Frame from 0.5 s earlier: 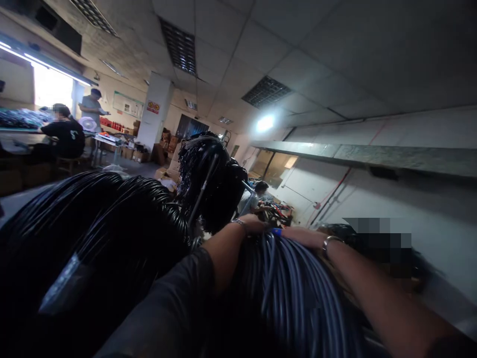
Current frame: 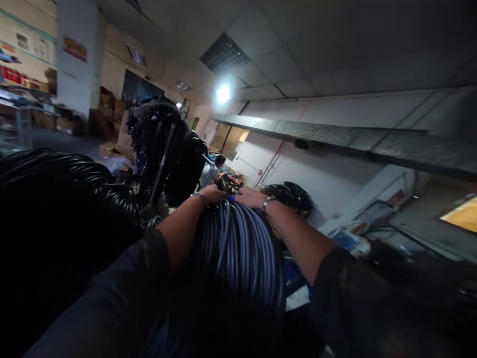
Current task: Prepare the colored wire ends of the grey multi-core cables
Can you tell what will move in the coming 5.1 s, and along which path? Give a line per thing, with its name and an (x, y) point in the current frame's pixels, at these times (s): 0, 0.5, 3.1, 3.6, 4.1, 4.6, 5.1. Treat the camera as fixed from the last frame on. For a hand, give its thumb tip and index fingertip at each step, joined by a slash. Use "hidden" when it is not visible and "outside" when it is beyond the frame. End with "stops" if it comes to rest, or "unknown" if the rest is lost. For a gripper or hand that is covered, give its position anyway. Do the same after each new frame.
bundle of grey multi-core cables: (238, 249) (239, 251) hidden (209, 199) (208, 213) (197, 219) (196, 220)

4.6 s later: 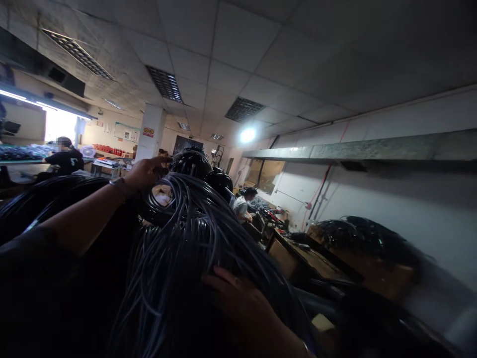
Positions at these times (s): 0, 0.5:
right hand: (224, 310)/(200, 296) (211, 321)/(193, 302)

